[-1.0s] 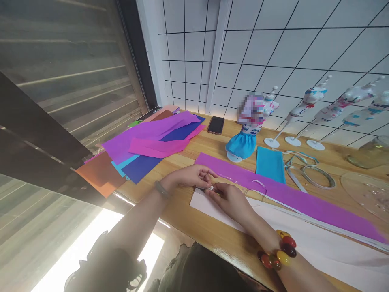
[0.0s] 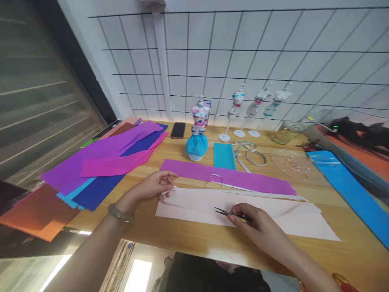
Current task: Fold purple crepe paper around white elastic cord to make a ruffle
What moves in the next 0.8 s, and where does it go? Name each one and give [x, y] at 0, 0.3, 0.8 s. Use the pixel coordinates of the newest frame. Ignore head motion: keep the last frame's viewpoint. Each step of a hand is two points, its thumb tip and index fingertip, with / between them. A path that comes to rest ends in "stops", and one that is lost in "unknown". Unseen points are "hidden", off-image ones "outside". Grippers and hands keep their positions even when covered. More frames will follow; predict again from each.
pale pink crepe paper strip: [243, 207] [222, 207] [222, 206]
yellow and black thread snips: [232, 215] [264, 222] [342, 221]
right hand: [230, 216]/[230, 220] [263, 222]/[261, 226] [342, 222]/[343, 223]

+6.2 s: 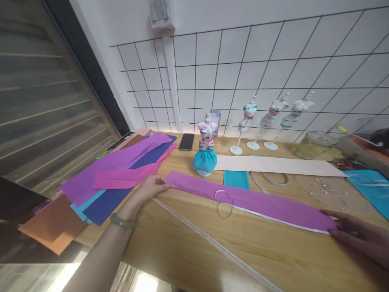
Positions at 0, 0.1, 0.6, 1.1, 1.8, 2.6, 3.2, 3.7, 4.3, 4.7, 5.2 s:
purple crepe paper strip: [243, 199] [242, 198] [235, 200] [235, 201] [236, 201] [239, 202] [243, 203] stops
white elastic band: [213, 242] [213, 242] [213, 242] [213, 242] [213, 242] [213, 242] [213, 242] [213, 242] [213, 242] [213, 242] [201, 239]
thin curled white tape backing strip: [233, 206] [233, 206] [234, 210] [235, 212] [252, 217] [260, 219] stops
left hand: [172, 186]/[167, 186] [171, 186]/[166, 184] [167, 193]/[168, 182] [164, 195]/[168, 184] [166, 195]/[167, 186] [165, 198]/[165, 188] [163, 202]/[165, 192] [162, 196]/[167, 189] [171, 198]/[173, 195] [162, 188]/[162, 186] [142, 210]/[142, 208]

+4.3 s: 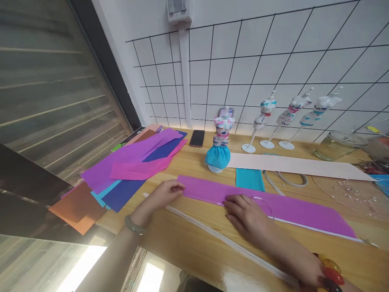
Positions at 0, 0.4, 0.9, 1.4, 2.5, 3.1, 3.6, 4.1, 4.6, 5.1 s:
white elastic band: [222, 238] [222, 238] [213, 232] [187, 218] [220, 213] [226, 214] [231, 211] [231, 215] stops
left hand: [184, 191]/[185, 188] [175, 181]/[174, 179] [156, 200]/[156, 199] [163, 212]/[162, 214] [182, 199]/[177, 203] [177, 192]/[171, 197] [176, 189]/[172, 196] [177, 189]/[173, 196] [174, 191]/[171, 196] [173, 189]/[171, 195]
right hand: [230, 214]/[223, 205] [230, 215]/[222, 203] [213, 224]/[207, 224] [186, 220]/[181, 215] [220, 211]/[226, 226] [227, 211]/[227, 219] [232, 206]/[235, 217] [234, 206]/[234, 216] [235, 206]/[238, 218] [234, 203]/[238, 215]

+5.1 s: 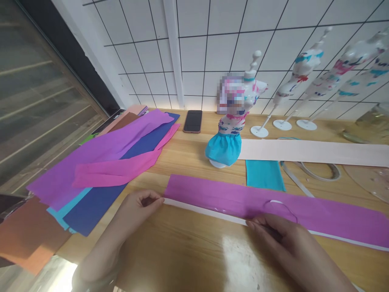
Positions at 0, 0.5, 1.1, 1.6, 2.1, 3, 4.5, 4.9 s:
white elastic band: [244, 222] [246, 220] [245, 217] [245, 216] [245, 216] [245, 216] [240, 212] [239, 211]
left hand: [163, 199]/[161, 206] [165, 199]/[163, 204] [167, 198]/[162, 203] [167, 198]/[163, 204] [168, 198]/[162, 204] [165, 197]/[155, 199] [197, 234]/[188, 203] [193, 226]/[183, 202]
right hand: [253, 222]/[259, 239] [254, 221]/[260, 238] [255, 217]/[266, 236] [254, 216]/[268, 235] [253, 216]/[268, 235] [253, 216]/[267, 234] [259, 219]/[263, 228] [258, 219]/[263, 228]

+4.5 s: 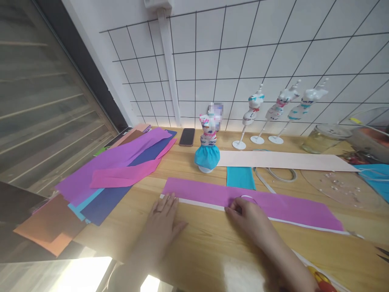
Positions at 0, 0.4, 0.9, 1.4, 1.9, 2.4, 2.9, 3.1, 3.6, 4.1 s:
white elastic band: [223, 208] [222, 208] [225, 207] [231, 217] [216, 222] [213, 220] stops
thin curled white tape backing strip: [269, 218] [269, 218] [269, 218] [269, 218] [269, 218] [269, 218] [262, 215] [260, 215] [288, 227] [350, 236]
left hand: [186, 221]/[180, 200] [183, 216]/[176, 198] [235, 243]/[226, 208] [232, 241]/[228, 209] [232, 229]/[226, 209] [219, 213]/[225, 207] [218, 213]/[227, 206] [214, 213]/[224, 207] [217, 215]/[226, 207] [219, 216]/[227, 207]
right hand: [232, 209]/[235, 215] [232, 209]/[235, 216] [232, 208]/[233, 214] [240, 227]/[243, 242] [214, 280]/[205, 270] outside [243, 226]/[244, 233] [261, 230]/[262, 241] [324, 239]/[319, 239] outside

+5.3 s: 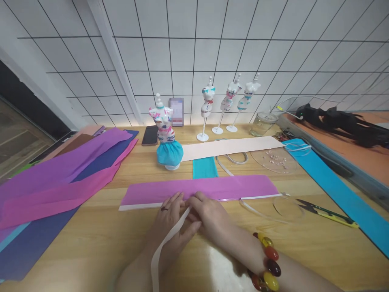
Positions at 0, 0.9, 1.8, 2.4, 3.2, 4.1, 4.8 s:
white elastic band: [182, 219] [228, 203] [221, 204] [216, 203] [213, 203] [211, 202] [230, 200]
left hand: [194, 221]/[188, 198] [197, 226]/[191, 203] [198, 201]/[195, 189] [195, 201]/[195, 184] [193, 199]/[191, 182] [193, 198]/[192, 180] [237, 216]/[237, 204]
right hand: [195, 213]/[188, 210] [234, 203]/[238, 205] [239, 205]/[233, 202] [241, 200]/[239, 195] [240, 200]/[237, 192] [241, 198]/[237, 190] [254, 201]/[250, 196]

